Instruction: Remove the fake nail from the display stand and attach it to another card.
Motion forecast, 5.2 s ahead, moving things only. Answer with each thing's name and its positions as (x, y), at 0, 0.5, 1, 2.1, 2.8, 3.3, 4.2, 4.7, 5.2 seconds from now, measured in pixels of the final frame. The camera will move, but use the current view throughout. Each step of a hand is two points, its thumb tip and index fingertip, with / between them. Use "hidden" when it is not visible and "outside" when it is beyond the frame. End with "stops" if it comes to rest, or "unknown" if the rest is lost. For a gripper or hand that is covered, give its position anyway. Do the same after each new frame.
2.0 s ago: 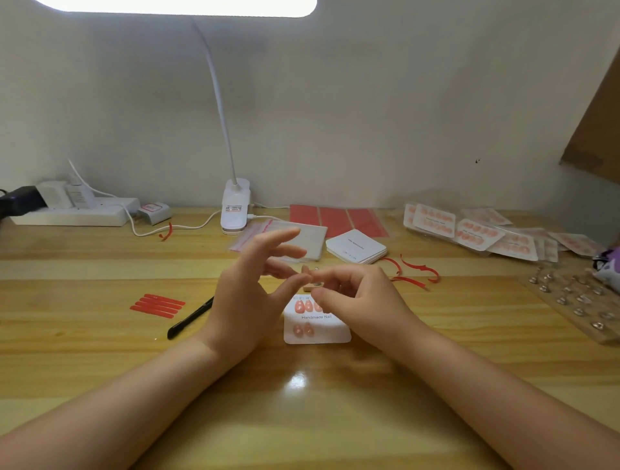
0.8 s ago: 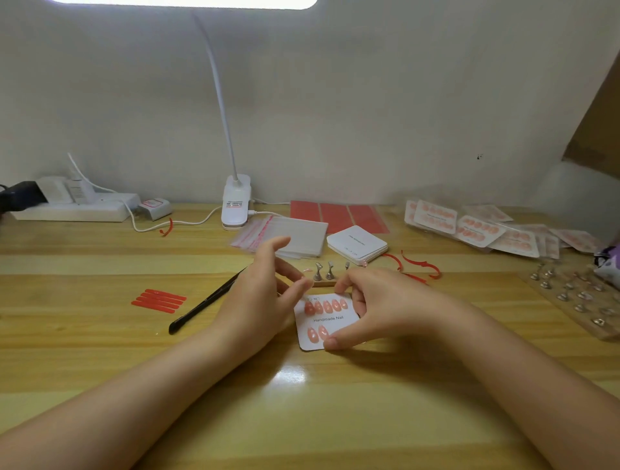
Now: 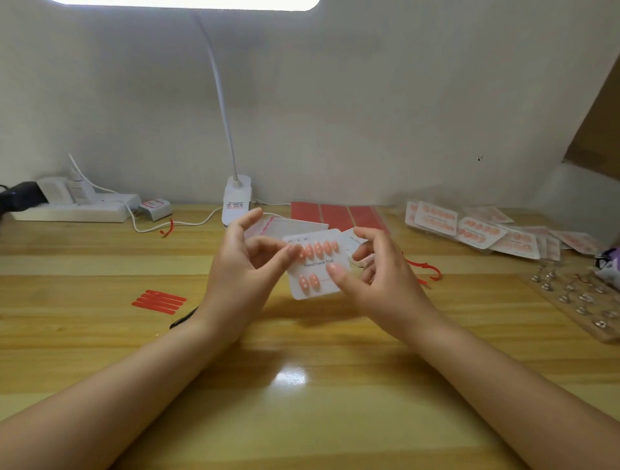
white nail display card: (317, 264) (323, 233) (324, 227) (329, 218) (326, 239) (339, 315) (329, 318) stops
pink fake nail: hidden (294, 215) (321, 243) (330, 239) (330, 258) (340, 328) (332, 330) stops
pink fake nail: hidden hidden hidden hidden hidden (364, 266) (365, 265) (324, 273) (320, 279)
small metal nail holder peg: hidden hidden hidden hidden hidden hidden (363, 274) (322, 274) (320, 277)
left hand: (298, 247)/(263, 206) (296, 220)/(257, 167) (323, 240)/(320, 189) (311, 234)/(282, 186) (310, 252)/(294, 193) (330, 310)/(327, 303) (313, 287)/(307, 292) (324, 286)/(317, 239) (323, 288)/(317, 249)
right hand: (327, 266)/(349, 231) (341, 240)/(334, 239) (335, 228)/(325, 225) (334, 232)/(327, 222) (342, 224)/(325, 250) (360, 270)/(371, 284) (362, 262)/(361, 265) (331, 276)/(325, 271) (323, 282)/(318, 275)

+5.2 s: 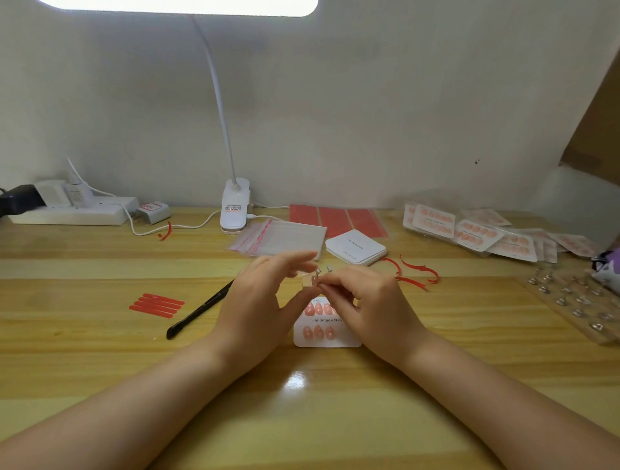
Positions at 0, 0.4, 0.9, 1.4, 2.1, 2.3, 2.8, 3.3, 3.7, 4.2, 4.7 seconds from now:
pink fake nail: (318, 282) (315, 284) (305, 270) (308, 273) (314, 279) (317, 276) (319, 280) hidden hidden hidden hidden
small metal nail holder peg: (318, 280) (345, 265) (377, 247) (362, 278) hidden hidden hidden hidden hidden hidden hidden
left hand: (321, 291)/(315, 253) (309, 275)/(309, 243) (305, 276)/(295, 239) (311, 279)/(300, 242) (316, 281)/(305, 255) (318, 279)/(307, 254) (320, 286)/(309, 252) (302, 285)/(305, 249) (304, 292)/(306, 256) (307, 293)/(310, 258) (316, 278)/(304, 245)
right hand: (322, 285)/(316, 279) (324, 289)/(320, 285) (373, 247)/(374, 250) (357, 272)/(360, 273) (318, 284)/(312, 283) (324, 277)/(318, 275) (327, 279)/(314, 268) (337, 346)/(336, 299) (339, 355)/(334, 292) (338, 354)/(336, 301) (338, 344)/(340, 287)

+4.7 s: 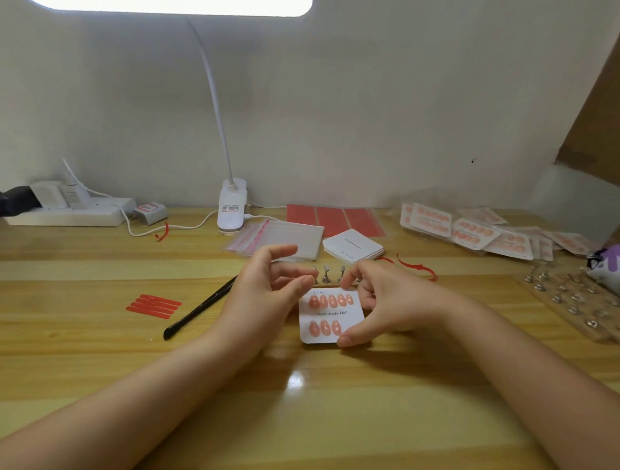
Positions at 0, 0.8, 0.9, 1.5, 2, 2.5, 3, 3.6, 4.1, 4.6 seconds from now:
white nail display card: (331, 315) (309, 241) (311, 239) (303, 234) (309, 229) (305, 236) stops
pink fake nail: (336, 329) (311, 261) (312, 258) (310, 251) (308, 245) hidden hidden hidden hidden hidden
pink fake nail: hidden (298, 230) (300, 230) (315, 243) (321, 245) (315, 246) (312, 249) (318, 254) (313, 249) (317, 255)
left hand: (313, 277)/(301, 245) (296, 238)/(284, 196) (301, 236)/(288, 199) (310, 239)/(305, 200) (311, 240)/(293, 188) (310, 243)/(303, 204) (309, 245)/(299, 206) (318, 250)/(302, 221) (311, 243)/(298, 210) (317, 247)/(304, 216)
right hand: (336, 343)/(337, 286) (328, 254)/(318, 257) (328, 249)/(318, 255) (321, 235)/(303, 244) (327, 231)/(309, 240) (320, 236)/(311, 250) (319, 243)/(303, 247) (320, 242)/(304, 250) (321, 239)/(304, 245) (322, 238)/(302, 242)

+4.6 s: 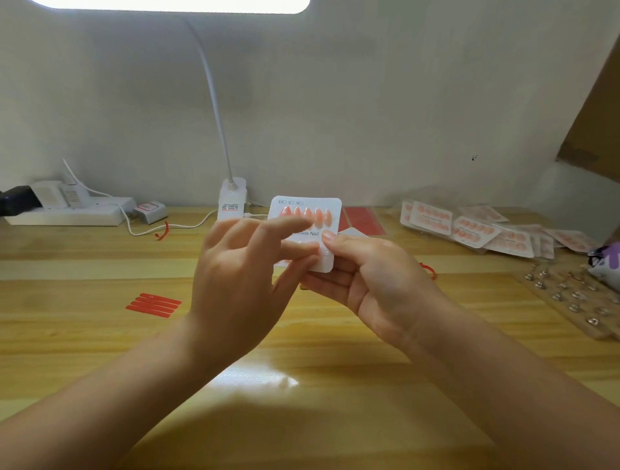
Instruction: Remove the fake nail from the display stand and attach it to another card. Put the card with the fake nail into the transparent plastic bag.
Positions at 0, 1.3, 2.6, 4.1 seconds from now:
white nail display card: (303, 234) (313, 257) (330, 282) (296, 350)
pink fake nail: hidden (305, 272) (337, 298) (313, 354)
pink fake nail: (316, 253) (317, 274) (350, 293) (321, 344)
transparent plastic bag: hidden (265, 232) (265, 232) (291, 212)
left hand: (315, 245)/(302, 214) (308, 276)/(280, 247) (275, 243)/(257, 224) (291, 207)/(294, 198)
right hand: (320, 236)/(301, 241) (326, 270)/(318, 266) (341, 267)/(342, 284) (306, 262)/(313, 255)

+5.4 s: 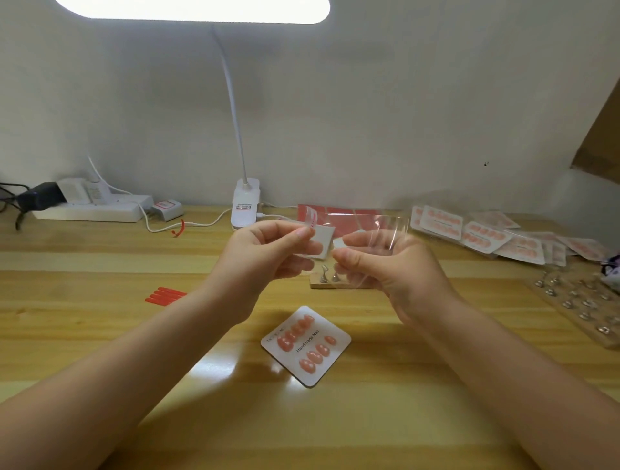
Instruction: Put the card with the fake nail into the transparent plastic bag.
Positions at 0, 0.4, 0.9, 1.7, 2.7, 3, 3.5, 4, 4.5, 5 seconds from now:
white nail display card: (306, 346) (306, 346) (306, 346) (288, 187) (324, 235) (346, 253) (359, 253) (321, 267) (321, 308) (321, 323)
transparent plastic bag: (353, 244) (348, 245) (361, 243) (368, 234) (353, 245) (343, 253) (353, 253) (318, 263) (318, 296) (319, 314)
left hand: (311, 232)/(314, 234) (302, 235)/(304, 236) (350, 382)/(308, 339) (280, 185)/(288, 196) (315, 238)/(309, 224) (318, 246)/(329, 236) (292, 259)/(327, 238) (285, 222)/(298, 218) (306, 228)/(298, 216) (322, 249)/(322, 250)
right hand: (338, 256)/(344, 242) (332, 258)/(341, 239) (351, 246)/(367, 236) (361, 236)/(368, 222) (343, 253)/(339, 235) (335, 258)/(332, 238) (344, 240)/(339, 237) (339, 250)/(330, 230) (330, 240)/(326, 252) (317, 256)/(309, 256)

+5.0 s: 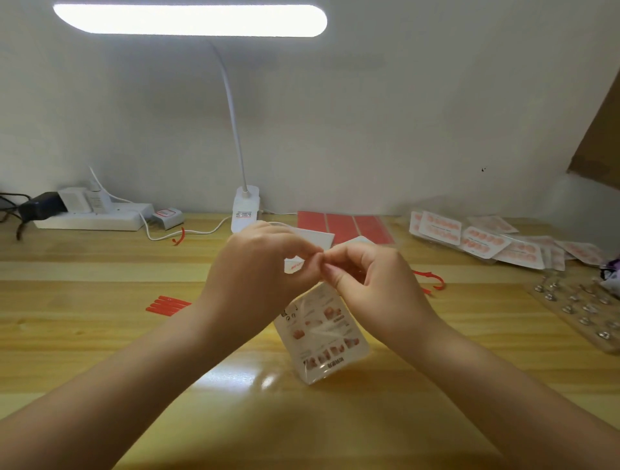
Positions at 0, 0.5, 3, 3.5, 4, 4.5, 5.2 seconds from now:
white nail display card: (322, 331) (311, 327) hidden hidden (331, 325) (333, 292) (322, 284)
transparent plastic bag: (320, 322) (309, 317) hidden hidden (331, 318) (333, 285) (322, 277)
left hand: (322, 257)/(323, 258) (292, 227)/(297, 238) (459, 268)/(448, 265) unknown

